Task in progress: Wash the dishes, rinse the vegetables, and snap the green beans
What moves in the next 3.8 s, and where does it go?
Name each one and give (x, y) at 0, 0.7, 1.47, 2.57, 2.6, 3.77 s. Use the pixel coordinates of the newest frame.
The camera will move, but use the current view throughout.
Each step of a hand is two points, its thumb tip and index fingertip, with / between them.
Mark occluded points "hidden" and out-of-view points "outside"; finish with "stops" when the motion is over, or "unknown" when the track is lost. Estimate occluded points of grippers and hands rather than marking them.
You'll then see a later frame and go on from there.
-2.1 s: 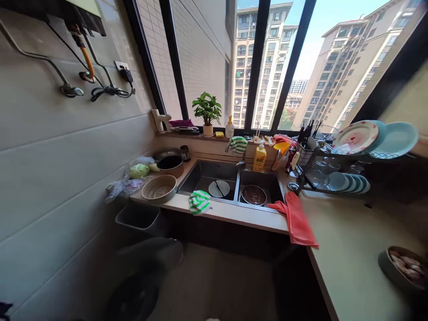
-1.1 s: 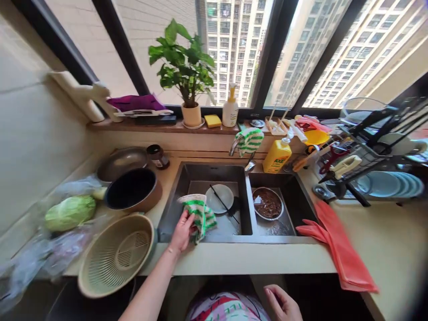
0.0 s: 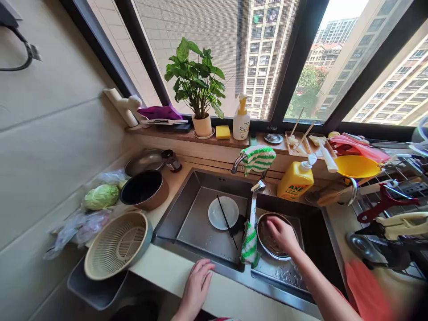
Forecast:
green and white striped cloth: (250, 243) (250, 243) (250, 243) (250, 243) (250, 243) (226, 194)
black chopsticks: (227, 221) (227, 221) (226, 220) (222, 213) (221, 213) hidden
chrome faucet lever: (258, 186) (262, 184) (262, 185) (269, 188) stops
left hand: (212, 271)/(216, 267) (218, 212)/(220, 211) (229, 206)/(227, 209) (222, 192)/(224, 200) (223, 191)/(225, 200) (228, 196)/(228, 201)
right hand: (269, 221)/(267, 220) (263, 191)/(262, 181) (268, 190)/(261, 182) unknown

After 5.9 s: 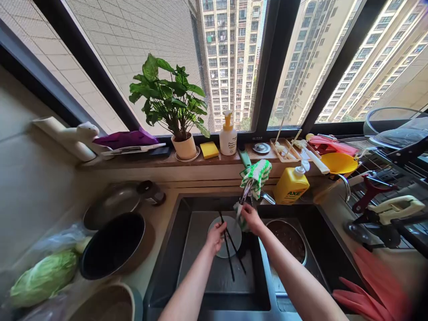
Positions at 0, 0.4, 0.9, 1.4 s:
green and white striped cloth: hidden (241, 251) (268, 292) (273, 293)
black chopsticks: (229, 245) (229, 221) (236, 229) hidden
left hand: (229, 222)/(225, 227) (229, 205)/(230, 208) (240, 223)/(241, 225) (237, 226)/(241, 225)

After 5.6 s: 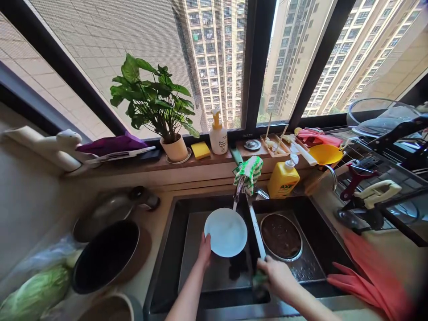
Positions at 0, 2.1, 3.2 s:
green and white striped cloth: (260, 282) hidden (270, 278)
white bowl: (225, 232) (240, 216) (231, 228)
left hand: (210, 233)/(208, 229) (235, 214)/(234, 208) (224, 237)/(219, 232)
right hand: (260, 269)/(254, 259) (234, 219)/(227, 214) (270, 227)/(268, 220)

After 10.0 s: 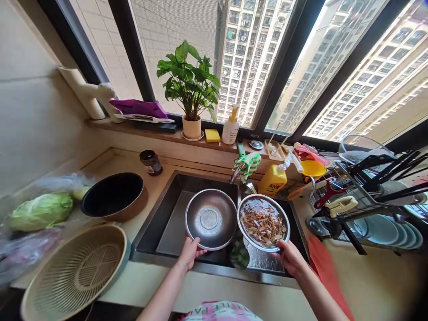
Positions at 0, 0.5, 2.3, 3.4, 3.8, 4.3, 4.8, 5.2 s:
steel colander bowl: (211, 219) (202, 223) (195, 217) (224, 206) (228, 203) (222, 201) (225, 203) (225, 205)
steel basin: (263, 223) (226, 211) (220, 213) hidden hidden hidden hidden hidden
brown soaked vegetable strips: (262, 223) (217, 214) (194, 221) (217, 208) (222, 204) (216, 199) (222, 200) (219, 211)
left hand: (201, 239)/(199, 232) (197, 238)/(196, 230) (183, 235)/(182, 232) (210, 218)/(206, 209) (212, 216)/(208, 206) (210, 213)/(204, 205) (213, 214)/(206, 206) (210, 218)/(205, 208)
right hand: (274, 244)/(275, 236) (238, 227)/(240, 211) (221, 212)/(219, 211) (222, 201)/(219, 194) (217, 212)/(215, 191) (224, 217)/(220, 197) (214, 209)/(212, 199) (217, 210)/(216, 194)

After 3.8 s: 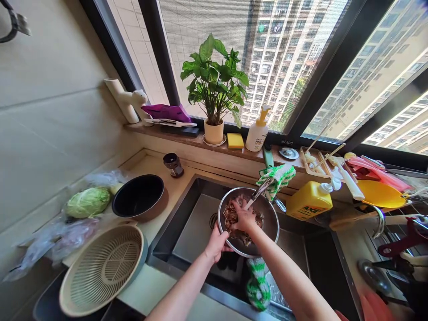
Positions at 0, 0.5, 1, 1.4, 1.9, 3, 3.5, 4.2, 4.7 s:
steel colander bowl: (248, 222) (242, 218) (245, 221) (245, 223) (241, 219) (241, 217) (242, 215) (239, 207) (224, 214)
brown soaked vegetable strips: (241, 220) (234, 213) (241, 216) (238, 229) (233, 218) (235, 223) (239, 212) (235, 210) (220, 213)
left hand: (229, 235)/(225, 221) (227, 231)/(221, 218) (230, 233)/(223, 220) (226, 238)/(222, 222) (225, 234)/(219, 218) (223, 231)/(220, 220) (225, 228)/(221, 218) (229, 223)/(229, 217) (208, 228)/(206, 220)
right hand: (234, 228)/(234, 202) (243, 236)/(240, 210) (231, 224)/(230, 212) (234, 227)/(235, 206) (244, 235)/(239, 210) (235, 221)/(240, 200) (233, 226)/(225, 213) (254, 210)/(251, 210) unknown

